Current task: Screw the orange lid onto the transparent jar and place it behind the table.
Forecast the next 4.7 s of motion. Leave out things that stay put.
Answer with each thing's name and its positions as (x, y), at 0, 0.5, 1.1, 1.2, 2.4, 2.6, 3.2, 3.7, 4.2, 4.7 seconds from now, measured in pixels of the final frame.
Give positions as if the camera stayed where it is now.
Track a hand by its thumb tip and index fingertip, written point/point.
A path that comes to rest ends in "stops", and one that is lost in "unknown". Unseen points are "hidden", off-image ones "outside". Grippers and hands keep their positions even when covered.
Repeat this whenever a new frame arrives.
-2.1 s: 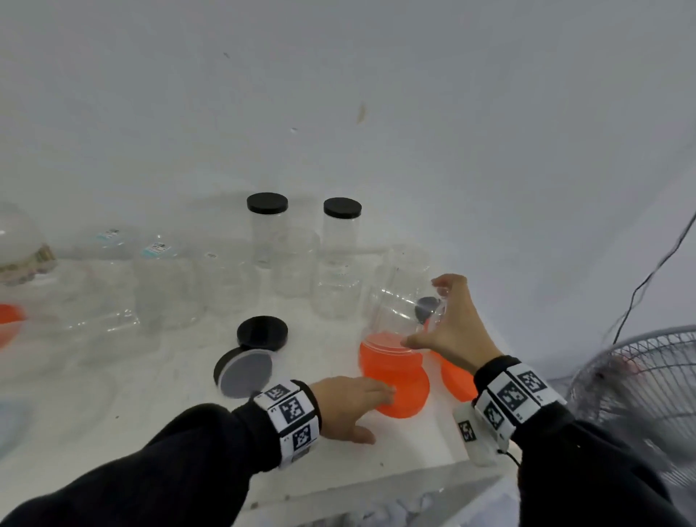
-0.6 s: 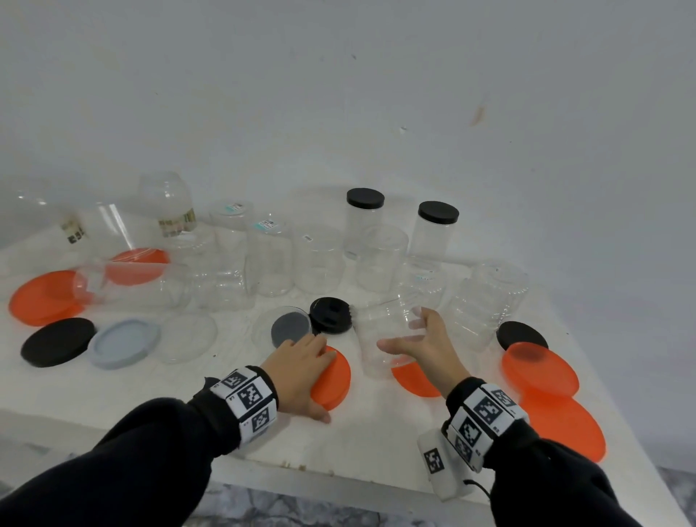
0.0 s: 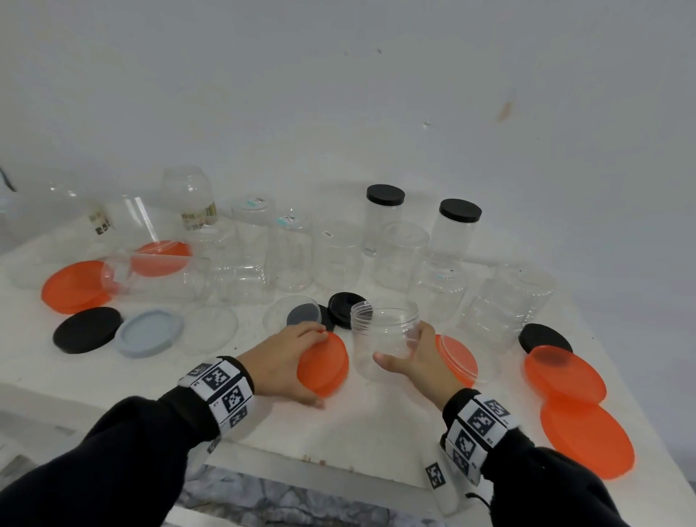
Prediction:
orange lid: (323, 364) (320, 331) (365, 350) (364, 350) (344, 354) stops
short transparent jar: (384, 339) (369, 350) (360, 376) (360, 376) (344, 377) stops
left hand: (329, 410)/(329, 330) (336, 366)/(324, 301) (372, 389)/(371, 319) (370, 391)/(370, 321) (343, 391)/(345, 325) (344, 387)/(347, 323) (341, 389)/(346, 326) (342, 390)/(347, 323) (345, 391)/(348, 324) (339, 392)/(344, 325)
right hand: (373, 354)/(411, 320) (363, 383)/(383, 331) (354, 402)/(365, 339) (353, 403)/(364, 338) (365, 385)/(316, 319) (371, 384)/(314, 324) (371, 386)/(311, 329) (326, 381)/(341, 320) (328, 378)/(330, 317) (319, 367)/(325, 313)

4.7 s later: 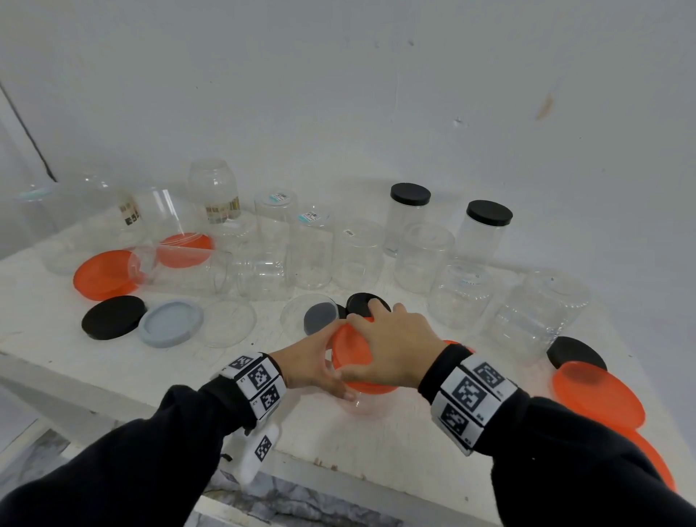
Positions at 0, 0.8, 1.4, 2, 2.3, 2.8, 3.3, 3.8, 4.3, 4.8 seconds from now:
orange lid: (363, 356) (363, 358) (367, 343) (423, 209) (412, 177) (368, 176) (352, 196) (348, 203) (349, 209) (350, 209)
short transparent jar: (363, 386) (363, 385) (365, 365) (395, 216) (386, 185) (357, 191) (349, 214) (346, 220) (347, 226) (348, 227)
left hand: (355, 396)/(363, 327) (356, 398)/(365, 331) (355, 381)/(365, 321) (327, 220)/(322, 206) (342, 220)/(331, 198) (338, 222)/(333, 215) stops
right hand: (336, 370)/(343, 314) (339, 379)/(342, 320) (343, 357)/(363, 302) (398, 218)/(439, 168) (392, 186)/(423, 143) (356, 193)/(368, 151) (344, 208)/(340, 179) (341, 217)/(333, 191) (343, 225)/(333, 201) (343, 216)/(339, 198)

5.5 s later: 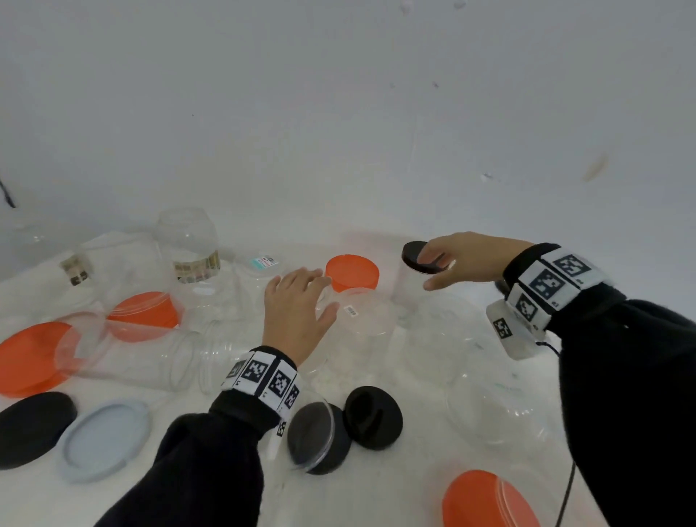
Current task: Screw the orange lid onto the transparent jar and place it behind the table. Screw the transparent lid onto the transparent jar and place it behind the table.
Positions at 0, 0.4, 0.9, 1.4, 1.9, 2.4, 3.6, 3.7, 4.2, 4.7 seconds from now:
transparent lid: (301, 434) (301, 434) (301, 434) (302, 437) (306, 440) (274, 446) (362, 483) (383, 495) outside (398, 523)
transparent jar: (439, 332) (439, 332) (441, 340) (445, 327) (444, 318) (411, 396) (412, 501) (408, 510) (404, 520) outside
left hand: (336, 305)/(330, 289) (340, 304)/(331, 289) (336, 301)/(334, 274) (305, 483)/(342, 405) (303, 493)/(338, 399) (281, 514)/(299, 390) outside/(383, 425) outside/(401, 438) outside/(437, 476) outside/(385, 447)
right hand: (422, 285)/(419, 262) (426, 351)/(422, 292) (425, 348)/(421, 291) (456, 349)/(458, 281) (434, 361)/(487, 294) (388, 457)/(454, 386) outside/(435, 489) outside/(428, 492) outside/(420, 483) outside/(396, 442)

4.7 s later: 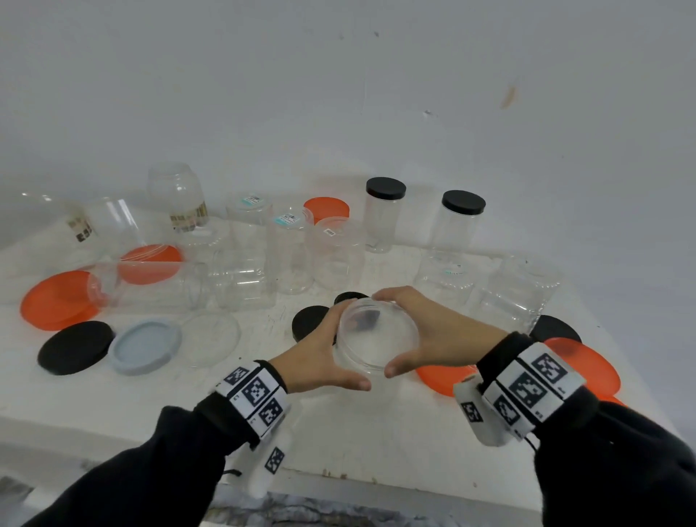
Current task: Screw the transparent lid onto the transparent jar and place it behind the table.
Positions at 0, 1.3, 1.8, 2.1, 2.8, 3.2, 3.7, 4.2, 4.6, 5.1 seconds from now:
transparent lid: (377, 335) (368, 337) (369, 338) (367, 341) (369, 340) (369, 341) (402, 304) (378, 161) (324, 143) (280, 165)
transparent jar: (373, 361) (369, 369) (369, 371) (369, 373) (369, 371) (369, 371) (380, 336) (346, 174) (305, 161) (278, 192)
left hand: (374, 387)/(365, 303) (373, 382)/(368, 310) (369, 381)/(368, 311) (373, 382)/(368, 316) (376, 383)/(368, 309) (381, 384)/(373, 310) (348, 356)/(340, 296) (229, 213)/(227, 188) (252, 206)/(252, 176) (259, 210)/(259, 192)
right hand: (381, 371)/(371, 293) (383, 378)/(333, 322) (394, 373)/(335, 335) (363, 375)/(337, 317) (361, 374)/(336, 313) (359, 374)/(337, 315) (386, 338)/(371, 265) (355, 167)/(381, 123) (301, 150)/(323, 116) (272, 186)/(269, 148)

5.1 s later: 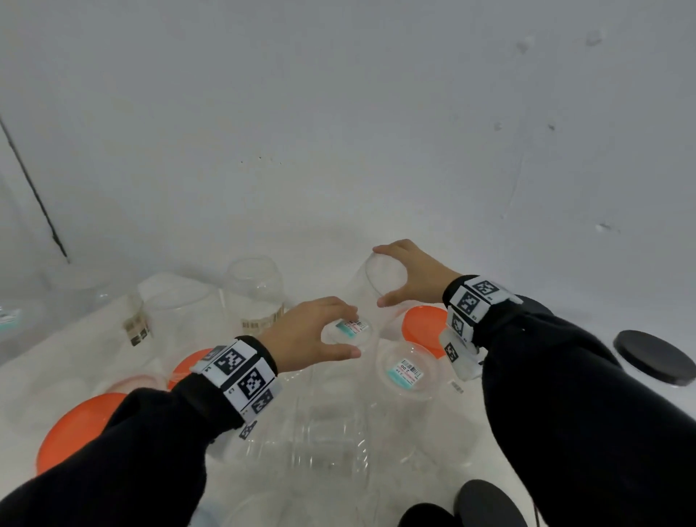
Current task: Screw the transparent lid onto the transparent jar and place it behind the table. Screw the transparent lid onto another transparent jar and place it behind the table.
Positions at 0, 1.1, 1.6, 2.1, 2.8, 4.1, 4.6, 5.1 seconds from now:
transparent lid: (388, 274) (374, 297) stops
transparent jar: (374, 298) (371, 321) stops
transparent lid: (266, 515) (266, 515) (266, 515) (266, 515) (266, 515) outside outside outside
transparent jar with small sticker: (452, 418) (452, 418) (452, 418) (457, 416) (499, 458) outside outside outside
left hand: (366, 352)/(362, 314) (366, 352)/(362, 314) (367, 354)/(361, 321) (363, 352)/(358, 316) (287, 487)/(288, 454) outside/(253, 510) outside outside
right hand: (376, 302)/(374, 247) (374, 294)/(360, 259) (449, 393)/(427, 349) (459, 444)/(441, 349) outside/(533, 410) outside outside outside

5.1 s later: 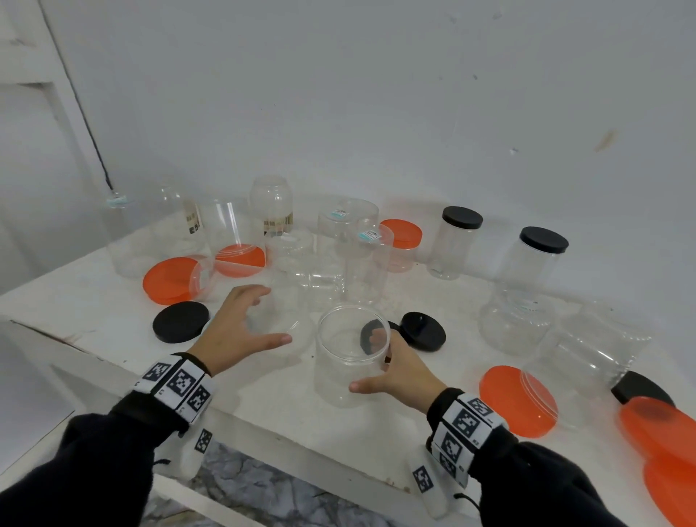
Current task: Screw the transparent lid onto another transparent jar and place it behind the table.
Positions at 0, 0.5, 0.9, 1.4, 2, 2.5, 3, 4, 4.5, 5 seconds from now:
transparent lid: (277, 318) (309, 308) (320, 316) (315, 313) (309, 317) (310, 319) (311, 317) (323, 306) (444, 262) (443, 261)
transparent jar with small sticker: (351, 354) (317, 343) (315, 344) (306, 336) (301, 341) (303, 344) (301, 340) (300, 328) (407, 271) (428, 274)
left hand: (290, 339)/(274, 287) (307, 344)/(308, 277) (314, 346)/(323, 282) (308, 351)/(291, 281) (313, 348)/(302, 293) (314, 348)/(303, 293) (314, 350)/(304, 292) (297, 354)/(303, 290) (286, 292)/(280, 256) (291, 294)/(282, 267)
right hand: (347, 389)/(366, 333) (306, 366)/(335, 317) (305, 365)/(333, 313) (325, 334)/(347, 280) (304, 339)/(278, 288) (289, 340)/(285, 286) (283, 337)/(288, 284) (287, 318)/(312, 273) (411, 254)/(448, 227) (419, 269)/(443, 243)

